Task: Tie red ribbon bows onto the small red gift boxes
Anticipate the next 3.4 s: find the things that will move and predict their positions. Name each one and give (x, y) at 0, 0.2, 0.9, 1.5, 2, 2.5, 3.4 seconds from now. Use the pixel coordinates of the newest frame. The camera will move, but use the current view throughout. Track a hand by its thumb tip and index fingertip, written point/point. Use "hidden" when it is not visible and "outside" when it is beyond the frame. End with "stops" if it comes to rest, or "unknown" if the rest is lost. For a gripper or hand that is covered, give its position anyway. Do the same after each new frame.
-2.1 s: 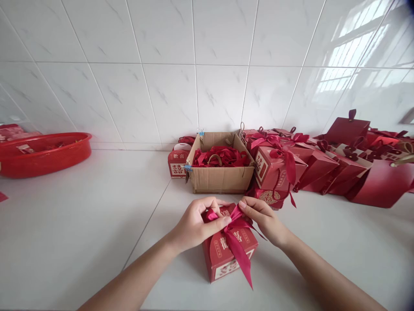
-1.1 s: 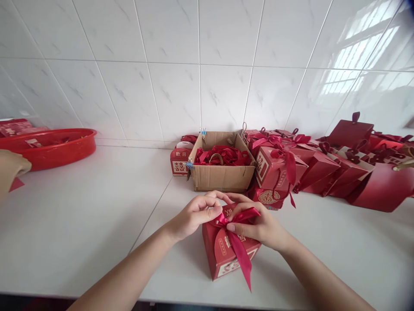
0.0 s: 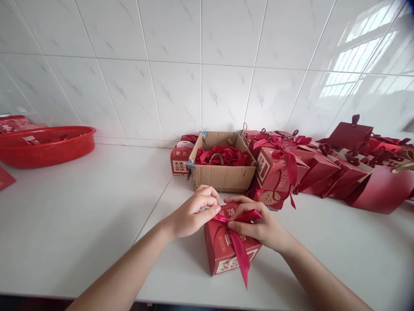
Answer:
red gift box with tied ribbon bow: (232, 243) (233, 235) (232, 227) (231, 229) (258, 248) (308, 204) (308, 204)
left hand: (222, 207)/(209, 221) (223, 199)/(212, 215) (215, 192)/(220, 186) (213, 194)/(214, 201) (212, 196)/(210, 204) (212, 196)/(210, 205) (213, 211)/(213, 202)
right hand: (229, 226)/(231, 226) (230, 215)/(232, 217) (255, 186)/(249, 199) (263, 230)/(255, 193) (270, 274)/(273, 219) (314, 241)/(328, 215) (316, 247)/(322, 232)

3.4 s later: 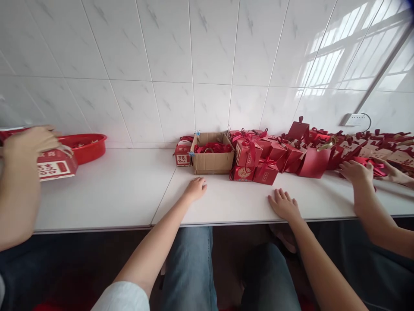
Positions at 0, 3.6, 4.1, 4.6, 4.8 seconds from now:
left hand: (209, 184)/(208, 179) (204, 188)/(207, 184) (204, 188)/(207, 184) (182, 167)/(172, 163) (175, 168)/(168, 170)

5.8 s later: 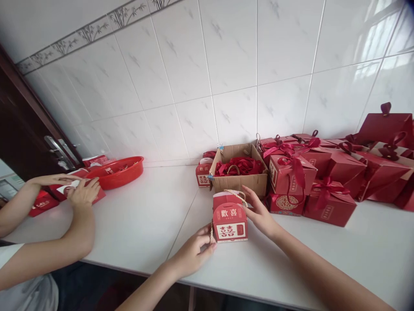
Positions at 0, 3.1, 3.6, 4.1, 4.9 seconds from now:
red gift box with rope handles: (230, 219) (225, 211) (222, 206) stops
long red satin ribbon: hidden hidden (271, 205) (272, 195) (255, 212)
left hand: (217, 245)/(218, 255) (238, 198)/(238, 197) (240, 186)/(247, 180) (229, 164)/(235, 161) (240, 183)/(241, 179)

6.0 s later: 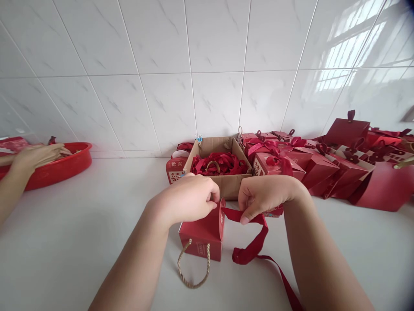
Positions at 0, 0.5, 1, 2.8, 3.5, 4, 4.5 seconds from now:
long red satin ribbon: (259, 238) (252, 235) (225, 239) (234, 229) stops
left hand: (210, 205)/(213, 212) (213, 205)/(213, 212) (208, 184)/(202, 191) unknown
right hand: (244, 228)/(258, 220) (235, 218)/(250, 213) (225, 196)/(219, 196) (215, 202)/(227, 203) (215, 205)/(224, 204) (214, 203)/(224, 202) (212, 203)/(222, 201)

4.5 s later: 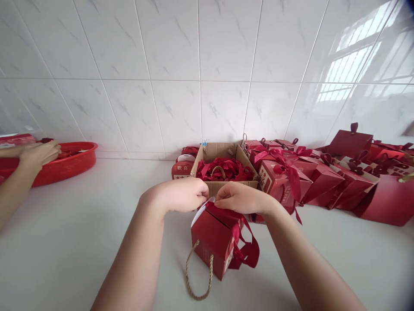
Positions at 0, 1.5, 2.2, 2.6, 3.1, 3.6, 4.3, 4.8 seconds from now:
red gift box with rope handles: hidden (214, 232) (221, 232) (221, 232) (224, 238) (226, 239) (230, 241) (230, 241)
long red satin ribbon: (245, 233) (188, 180) (218, 207) (218, 207) (221, 213) (224, 213) (228, 213) (231, 215)
right hand: (222, 208)/(232, 206) (245, 216)/(220, 205) (256, 192)/(250, 191) (265, 166)/(258, 164) (269, 154)/(268, 149) (272, 147)/(280, 136) (271, 148)/(279, 131) (278, 145)/(281, 139)

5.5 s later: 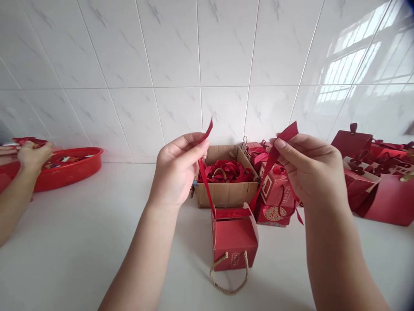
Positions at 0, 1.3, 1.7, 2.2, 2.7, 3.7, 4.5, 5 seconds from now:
long red satin ribbon: (232, 213) (233, 214) (232, 212) (234, 211) (235, 212) (239, 168) (233, 178) (239, 173)
left hand: (211, 145)/(209, 139) (204, 137)/(193, 139) (199, 136)/(189, 137) (201, 137)/(193, 137) (220, 145)/(211, 143) (247, 166)/(229, 166) (235, 168)/(236, 186) (239, 167)/(221, 191)
right hand: (278, 144)/(281, 142) (289, 136)/(293, 135) (292, 135)/(296, 136) (290, 136)/(291, 136) (274, 142)/(275, 142) (246, 162)/(243, 179) (249, 183)/(237, 186) (248, 172)/(237, 172)

